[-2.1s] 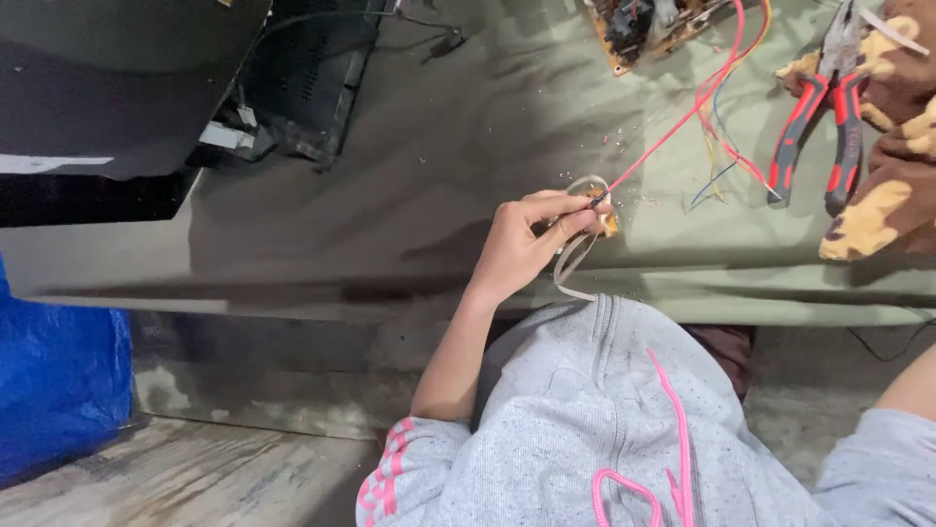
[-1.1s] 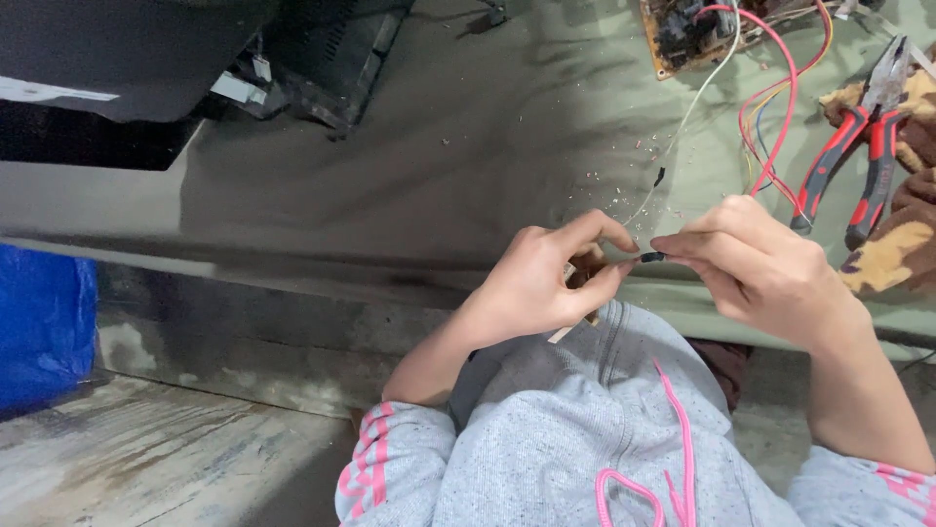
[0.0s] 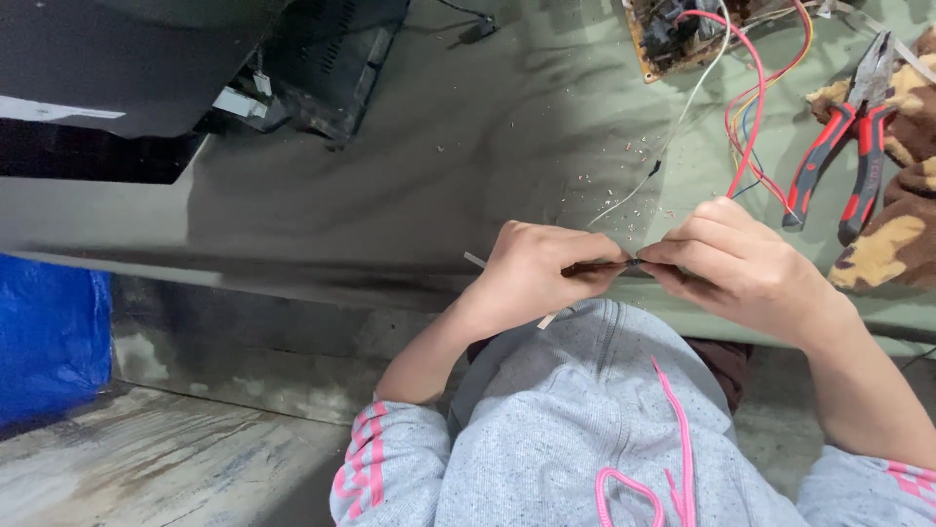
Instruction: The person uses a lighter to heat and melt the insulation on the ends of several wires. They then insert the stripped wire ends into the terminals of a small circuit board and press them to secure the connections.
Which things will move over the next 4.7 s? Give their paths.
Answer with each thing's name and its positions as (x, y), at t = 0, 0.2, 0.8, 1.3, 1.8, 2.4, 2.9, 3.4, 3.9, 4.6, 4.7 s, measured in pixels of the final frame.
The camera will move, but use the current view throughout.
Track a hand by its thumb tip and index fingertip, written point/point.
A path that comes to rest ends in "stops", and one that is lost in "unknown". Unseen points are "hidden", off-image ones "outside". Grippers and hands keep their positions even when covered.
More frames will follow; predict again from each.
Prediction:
red lighter: hidden hidden hidden hidden outside outside (732, 271) (645, 274) (707, 238) (763, 241) (769, 236)
small circuit board with grey leads: (576, 272) (579, 275) (580, 283) (575, 325) (630, 314) (625, 323) (607, 331) (585, 346) (599, 335) (626, 307) (629, 324)
thick red wire with black sleeve: (758, 124) (760, 122) (750, 122) (764, 109) (808, 122) (817, 120) (722, 147) (698, 159) (702, 156) (749, 161) (751, 157)
left hand: (603, 270)/(617, 257) (601, 268)/(599, 265) (599, 276)/(596, 273) (616, 275)/(603, 276) (617, 257)/(616, 215) (636, 275)/(647, 290) (597, 298)/(609, 314) (598, 291)/(602, 321) (597, 289)/(608, 303) (627, 283)/(628, 278) (635, 288)/(640, 290)
right hand: (656, 268)/(646, 253) (670, 268)/(651, 253) (638, 263)/(640, 253) (671, 217)/(651, 212) outside outside (768, 255)/(724, 299) (662, 255)/(649, 302) (667, 248)/(660, 229) (701, 228)/(709, 231) (702, 228)/(712, 228)

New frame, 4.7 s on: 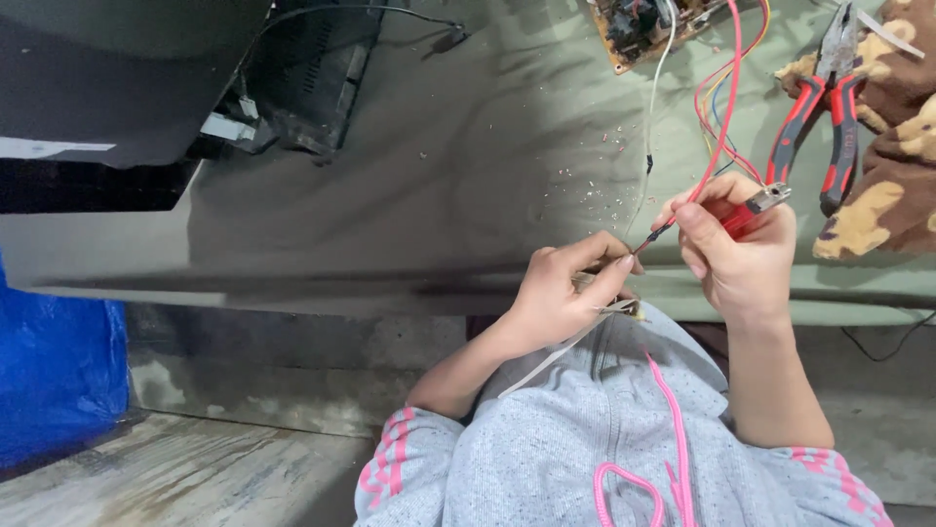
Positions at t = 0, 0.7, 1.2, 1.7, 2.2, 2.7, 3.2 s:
red lighter: (750, 209) (727, 216) (734, 216) (745, 212) (748, 215) (762, 222) (733, 238)
small circuit board with grey leads: (623, 306) (625, 317) (608, 326) (634, 291) (642, 296) (645, 303) (647, 309)
thick red wire with black sleeve: (724, 135) (732, 135) (733, 130) (741, 123) (738, 127) (756, 120) (767, 109)
left hand: (626, 271)/(631, 272) (633, 270)/(641, 275) (628, 264)/(641, 272) (634, 259)/(634, 256) (638, 250)/(643, 251) (665, 269)/(653, 273) (659, 252)/(659, 267)
right hand: (685, 207)/(695, 207) (661, 243)/(704, 199) (670, 237)/(700, 192) (677, 230)/(702, 175) (681, 229)/(700, 169) (689, 233)/(710, 176) (785, 199)/(706, 246)

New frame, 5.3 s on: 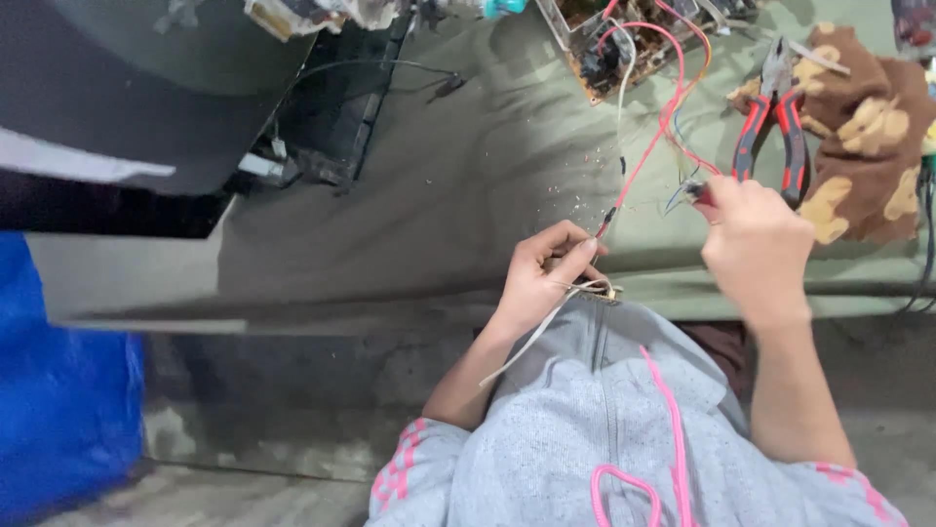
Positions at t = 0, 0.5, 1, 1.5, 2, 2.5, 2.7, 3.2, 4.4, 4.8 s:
red lighter: (699, 195) (635, 245) (632, 242) (625, 245) (639, 246) (696, 240) (722, 237) (643, 234) (623, 246) (619, 248)
right hand: (706, 221)/(708, 210) (655, 211)/(637, 265) (651, 210)/(635, 263) (643, 210)/(624, 262) (660, 219)/(633, 267) (697, 279)/(704, 280) (713, 247)/(711, 246) (675, 204)/(641, 261) (627, 219)/(626, 263) (622, 224)/(620, 262)

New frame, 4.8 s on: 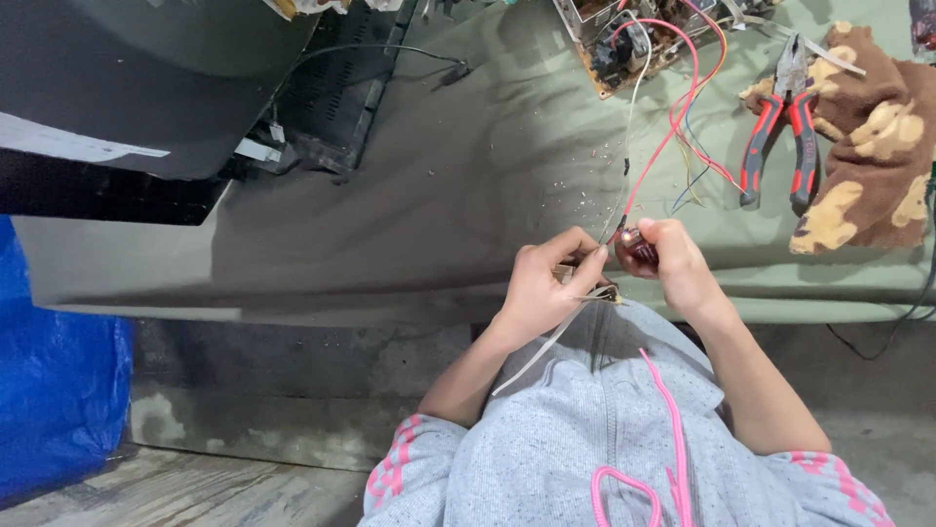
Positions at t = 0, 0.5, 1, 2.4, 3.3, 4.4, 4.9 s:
red lighter: (638, 246) (642, 242) (642, 238) (632, 243) (648, 237) (613, 233) (624, 223)
small circuit board with grey leads: (603, 293) (603, 293) (603, 293) (600, 298) hidden (513, 234) (515, 236)
left hand: (605, 252)/(604, 271) (603, 253)/(603, 270) (603, 251)/(603, 268) (604, 251)/(610, 265) (591, 243)/(582, 262) (570, 235)/(576, 233) (574, 237)/(579, 235)
right hand: (642, 221)/(638, 260) (646, 214)/(633, 251) (646, 216)/(631, 243) (635, 203)/(623, 250) (652, 210)/(638, 261) (630, 220)/(638, 262) (634, 215)/(641, 261)

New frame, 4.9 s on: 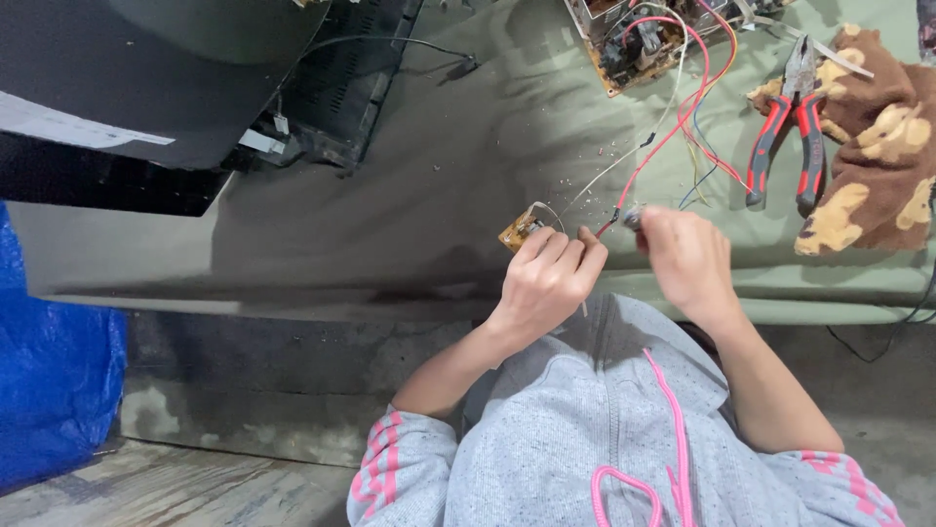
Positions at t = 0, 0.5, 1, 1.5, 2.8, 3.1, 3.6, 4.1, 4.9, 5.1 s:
red lighter: (633, 220) (713, 222) (696, 260) (697, 267) (706, 289) (708, 290) (698, 291) (690, 289) (673, 307) (687, 305)
small circuit board with grey leads: (522, 231) (603, 295) (606, 331) (581, 340) (580, 281) (597, 313) (590, 364) (594, 363) (590, 344) (592, 343)
thick red wire with black sleeve: (682, 124) (679, 128) (679, 134) (685, 142) (679, 153) (672, 154) (661, 153) stops
left hand: (582, 234)/(588, 231) (597, 254)/(598, 263) (597, 259)/(607, 276) (589, 264)/(597, 286) (588, 292)/(593, 285) (597, 297)/(597, 295) (582, 298)/(584, 308) stops
right hand: (645, 212)/(649, 258) (682, 209)/(675, 217) (634, 237)/(638, 211) (635, 237)/(635, 234) (637, 281)/(643, 262) (637, 281)/(635, 258) (630, 285)/(624, 247) (622, 286)/(618, 256) (626, 283)/(614, 264) (632, 281)/(618, 258)

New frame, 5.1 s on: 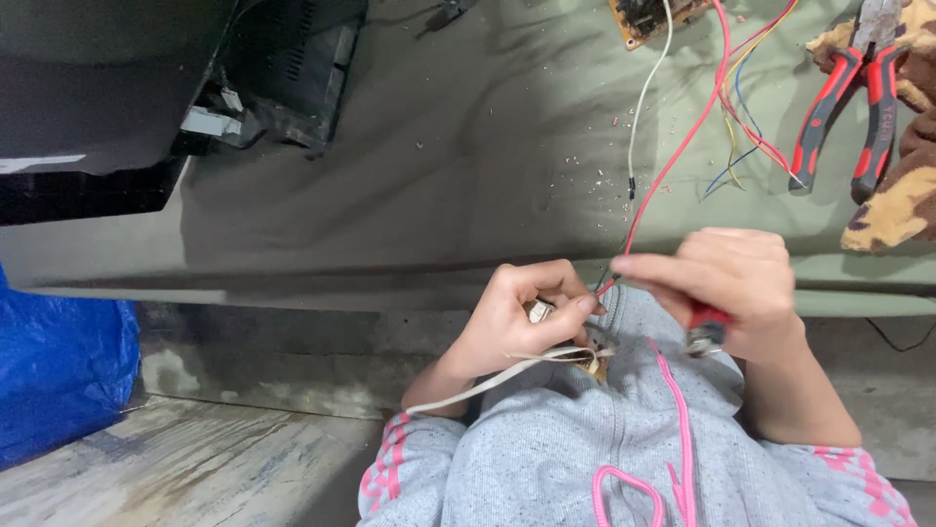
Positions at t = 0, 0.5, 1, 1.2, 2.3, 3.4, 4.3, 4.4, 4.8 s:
red lighter: (706, 328) (694, 251) (692, 258) (689, 263) (684, 250) (671, 241) (670, 239) (670, 242) (681, 244)
small circuit board with grey leads: (589, 360) (600, 338) (605, 337) (605, 331) (589, 305) (588, 303) (603, 322) (603, 322) (587, 302)
thick red wire with black sleeve: (695, 132) (697, 130) (701, 130) (703, 128) (707, 121) stops
left hand: (585, 312)/(584, 317) (600, 303)/(598, 309) (602, 293)/(598, 312) (603, 289)/(602, 307) (606, 271)/(597, 284) (606, 275)/(598, 287) (607, 281)/(600, 296) (608, 281)/(600, 298) (598, 272)/(590, 283)
right hand: (642, 289)/(627, 263) (634, 276)/(631, 259) (627, 268)/(637, 270) (621, 261)/(634, 266) (620, 251)/(631, 259) (623, 242)/(635, 261) (631, 234)/(634, 248) (633, 237)/(642, 251) (617, 250)/(625, 255)

